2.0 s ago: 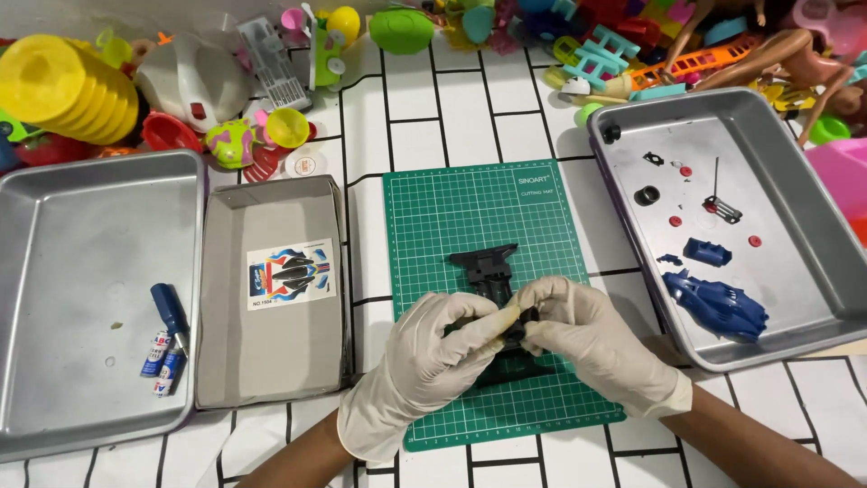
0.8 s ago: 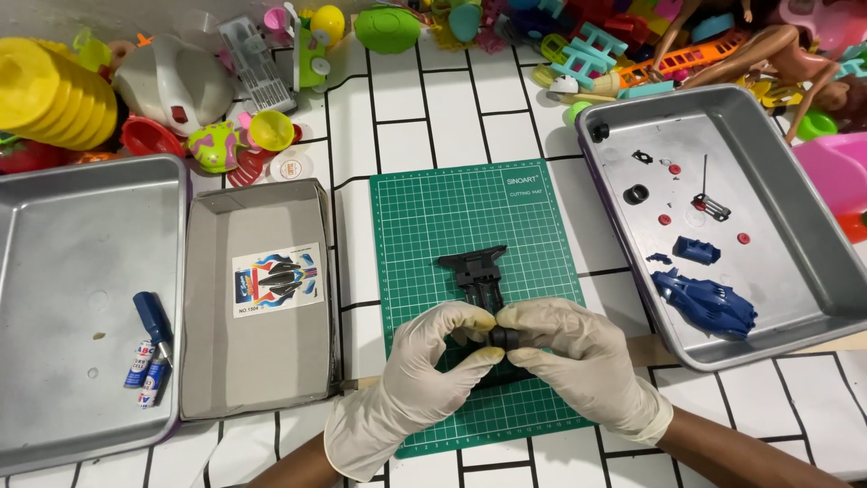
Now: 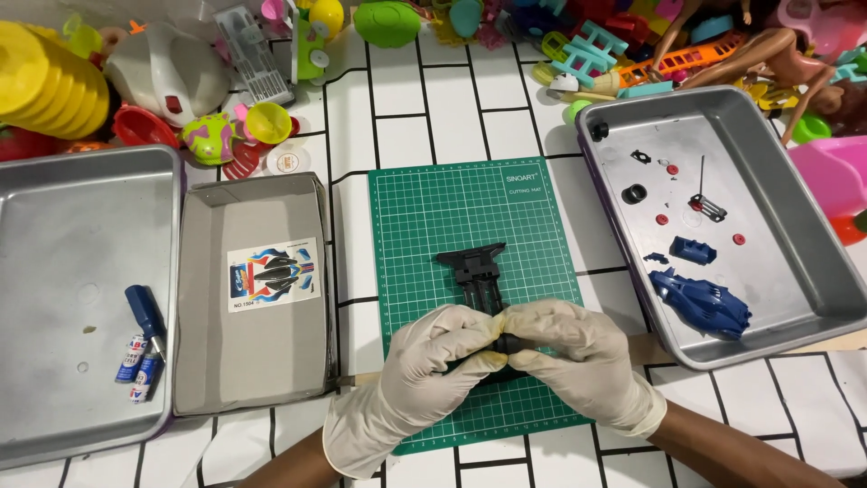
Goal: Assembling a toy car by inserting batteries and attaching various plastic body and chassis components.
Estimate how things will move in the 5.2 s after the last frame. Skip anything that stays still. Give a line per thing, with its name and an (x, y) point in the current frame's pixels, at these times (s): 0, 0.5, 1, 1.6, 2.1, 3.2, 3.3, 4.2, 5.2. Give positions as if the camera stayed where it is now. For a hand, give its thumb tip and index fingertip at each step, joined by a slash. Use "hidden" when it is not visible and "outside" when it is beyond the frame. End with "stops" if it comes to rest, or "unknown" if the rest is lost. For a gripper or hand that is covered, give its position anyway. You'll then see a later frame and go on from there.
black toy wheel: (505, 343) (505, 330) (501, 348) (522, 362) (529, 366) (529, 357) (528, 361) (649, 175) (672, 224)
black rubber tire: (634, 194) (634, 194) (634, 194) (634, 194) (634, 194) (634, 194) (634, 194) hidden (516, 311)
black wheel rim: (599, 130) (599, 130) (599, 130) (599, 130) (599, 130) (599, 130) (599, 130) (599, 130) (499, 317)
left hand: (505, 357)/(491, 330) (499, 341)/(492, 315) (514, 361)/(512, 324) (528, 377)/(514, 337) (521, 377)/(521, 345) (517, 364)/(515, 342) (519, 364)/(518, 345) (455, 308)/(456, 277) (489, 335)/(485, 313)
right hand: (512, 362)/(517, 330) (530, 337)/(543, 303) (517, 336)/(562, 330) (523, 361)/(535, 322) (530, 376)/(542, 331) (526, 378)/(536, 340) (530, 367)/(535, 341) (642, 187)/(637, 183) (505, 323)/(506, 313)

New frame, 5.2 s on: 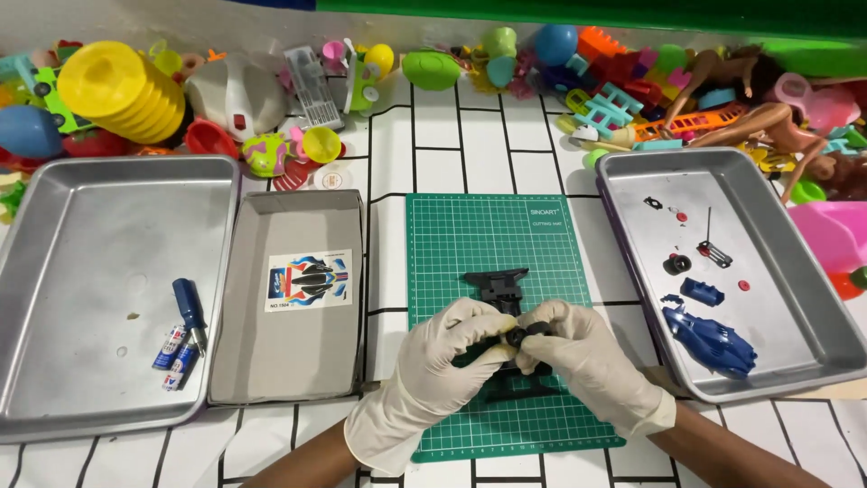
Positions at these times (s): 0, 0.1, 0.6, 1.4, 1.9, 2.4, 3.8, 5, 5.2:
black rubber tire: (534, 329) (515, 332) (512, 332) (515, 332) (516, 336) (523, 346) (466, 295) (492, 325) (490, 325)
black wheel rim: (515, 336) (512, 334) (508, 334) (513, 334) (514, 338) (520, 348) (457, 294) (485, 324) (484, 325)
thin metal axle: (709, 225) (709, 225) (709, 225) (709, 225) (709, 225) (709, 225) (710, 237) (502, 339) (500, 339)
left hand: (511, 346)/(511, 323) (509, 345)/(507, 326) (501, 348)/(497, 324) (507, 347)/(505, 321) (512, 355)/(505, 324) (523, 362)/(512, 344) (460, 298)/(466, 276) (498, 343)/(491, 309) (496, 344)/(491, 310)
right hand: (523, 339)/(524, 330) (523, 336)/(522, 330) (521, 351)/(515, 312) (526, 350)/(525, 314) (526, 349)/(532, 312) (534, 351)/(528, 339) (729, 220)/(719, 235) (517, 348)/(516, 324) (523, 344)/(516, 325)

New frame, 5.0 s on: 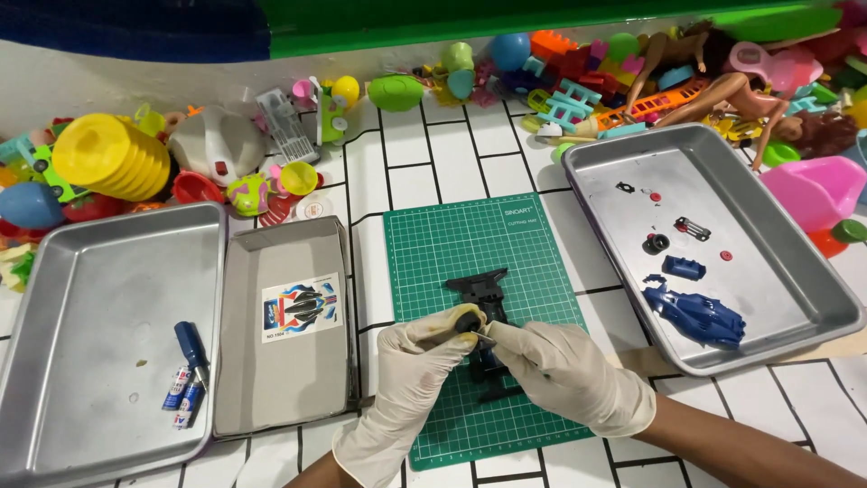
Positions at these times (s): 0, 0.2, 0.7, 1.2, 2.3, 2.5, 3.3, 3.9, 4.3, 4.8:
black toy car chassis: (489, 325) (489, 325) (489, 325) (489, 325) (495, 339) (491, 331) (508, 345) (526, 337) (521, 380) (485, 268)
black rubber tire: (467, 323) (467, 323) (469, 330) (474, 328) (549, 285) (554, 299) (552, 310) (526, 289) hidden hidden
black wheel rim: (469, 324) (468, 325) (471, 330) (476, 328) (549, 285) (554, 299) (551, 310) (526, 289) hidden hidden
thin metal axle: (486, 336) (483, 336) (487, 338) (493, 334) hidden hidden (548, 304) hidden hidden hidden
left hand: (479, 340)/(470, 309) (478, 341)/(471, 310) (478, 348)/(462, 320) (485, 346)/(469, 324) (504, 309)/(475, 291) (493, 310)/(438, 310) (502, 319)/(488, 302) (515, 333)/(497, 294) (513, 356)/(523, 316) (454, 285)/(454, 268)
right hand: (501, 342)/(491, 319) (506, 338)/(492, 320) (536, 344)/(502, 331) (546, 339)/(515, 339) (542, 300)/(535, 272) (550, 312)/(543, 282) (554, 326)/(556, 291) (544, 321)/(532, 283) (524, 352)/(496, 323) (657, 250)/(650, 229)

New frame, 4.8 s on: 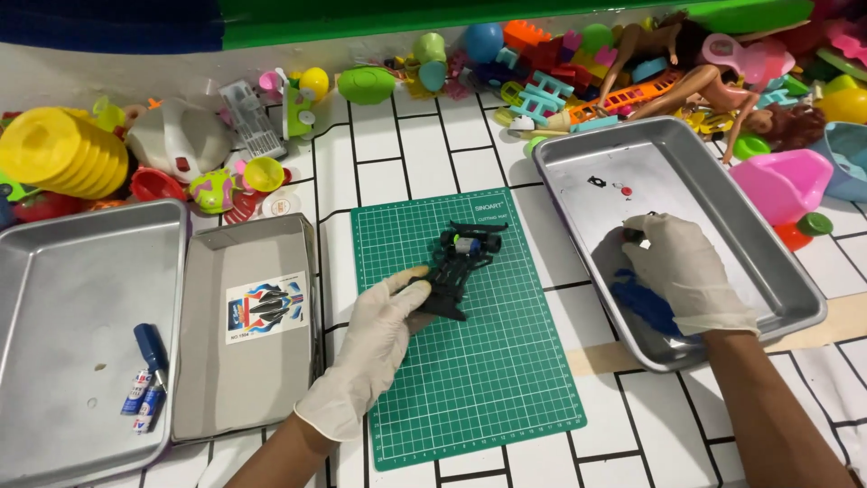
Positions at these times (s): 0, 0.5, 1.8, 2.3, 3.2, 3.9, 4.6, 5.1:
black toy car chassis: (458, 268) (466, 294) (468, 302) (468, 302) (478, 306) (491, 308) (466, 299) (477, 303)
black toy wheel: (633, 236) (532, 282) (520, 307) (517, 313) (524, 287) (538, 294) (492, 269) (495, 269)
black rubber tire: hidden hidden (465, 351) (464, 353) (501, 348) (519, 344) (507, 316) (517, 313)
black slotted battery clip: (664, 224) (664, 224) (664, 224) (664, 224) (664, 224) (664, 224) (658, 220) (664, 205)
left hand: (425, 286)/(427, 269) (468, 330)/(483, 316) (484, 347)/(473, 347) (489, 348)/(483, 335) (457, 317)/(470, 299) (465, 328)/(457, 284) (444, 313)/(403, 251) (460, 354)/(430, 274)
right hand: (632, 248)/(626, 226) (537, 297)/(535, 275) (529, 319)/(524, 307) (525, 323)/(523, 315) (497, 357)/(517, 265) (506, 340)/(524, 275) (671, 235)/(654, 216) (677, 226)/(664, 211)

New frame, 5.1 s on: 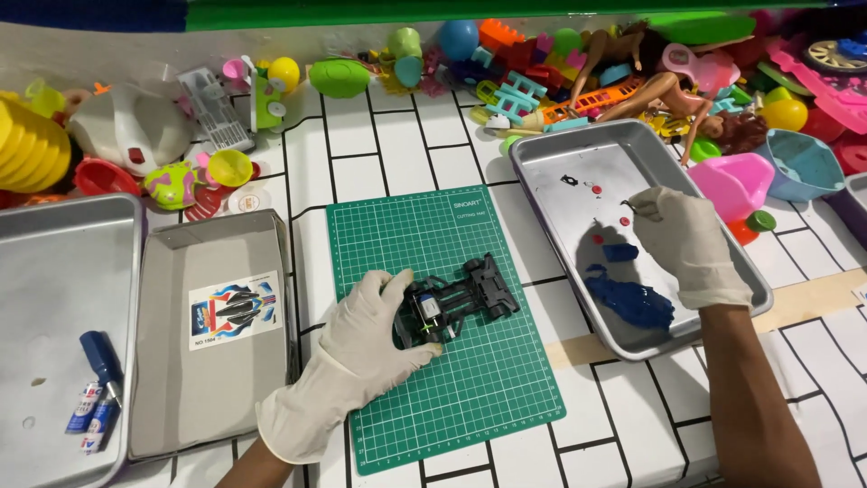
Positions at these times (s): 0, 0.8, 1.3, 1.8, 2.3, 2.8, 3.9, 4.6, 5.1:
black toy car chassis: (455, 301) (447, 306) (450, 307) (449, 306) (449, 305) (457, 303) (435, 274) stops
black toy wheel: (473, 267) hidden hidden hidden hidden hidden (412, 245) stops
black rubber tire: (496, 310) hidden hidden hidden hidden hidden (457, 243) stops
black slotted battery clip: (630, 205) (472, 293) (469, 291) (466, 294) (464, 295) (468, 298) (435, 264) stops
left hand: (439, 353)/(407, 273) (438, 356)/(412, 281) (434, 355)/(410, 280) (436, 353)/(410, 277) (443, 348)/(408, 278) (443, 352)/(411, 279) (441, 357)/(427, 300) (530, 423)/(508, 362) (524, 391)/(507, 358)
right hand: (642, 225)/(630, 210) (466, 306)/(459, 279) (470, 307)/(454, 285) (476, 312)/(450, 285) (476, 314)/(451, 281) (479, 314)/(459, 232) (631, 238)/(622, 227) (649, 248)/(613, 245) (618, 284)/(589, 276)

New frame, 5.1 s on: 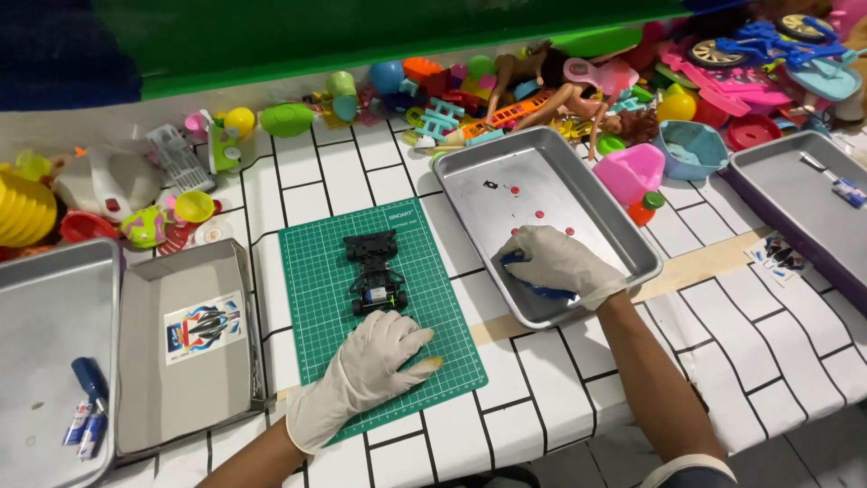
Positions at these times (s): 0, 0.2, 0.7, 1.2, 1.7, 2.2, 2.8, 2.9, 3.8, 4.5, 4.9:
small blue plastic piece: (512, 256) (516, 257) (501, 244) (463, 274) (441, 267) (447, 280) (443, 290) (443, 288) (439, 282) (412, 299) (381, 254)
blue toy car body shell: (545, 287) (545, 287) (545, 287) (529, 278) (516, 270) (481, 236) (474, 255) (471, 257) (462, 262) (426, 281) (407, 251)
left hand: (441, 363)/(427, 337) (440, 361)/(424, 338) (464, 331)/(452, 304) (460, 273)/(463, 260) (442, 266)/(447, 240) (450, 273)/(452, 268) (442, 274)/(452, 282) (441, 271)/(454, 282) (436, 285)/(440, 295) (383, 317)/(400, 295) (371, 261)/(378, 255)
right hand: (516, 266)/(498, 263) (506, 265)/(501, 265) (498, 241)/(495, 241) (479, 268)/(473, 264) (531, 289)/(516, 256) (491, 273)/(496, 204) (489, 275)/(479, 230) (487, 277)/(479, 232) (494, 283)/(475, 248) (460, 307)/(453, 261) (433, 267)/(426, 238)

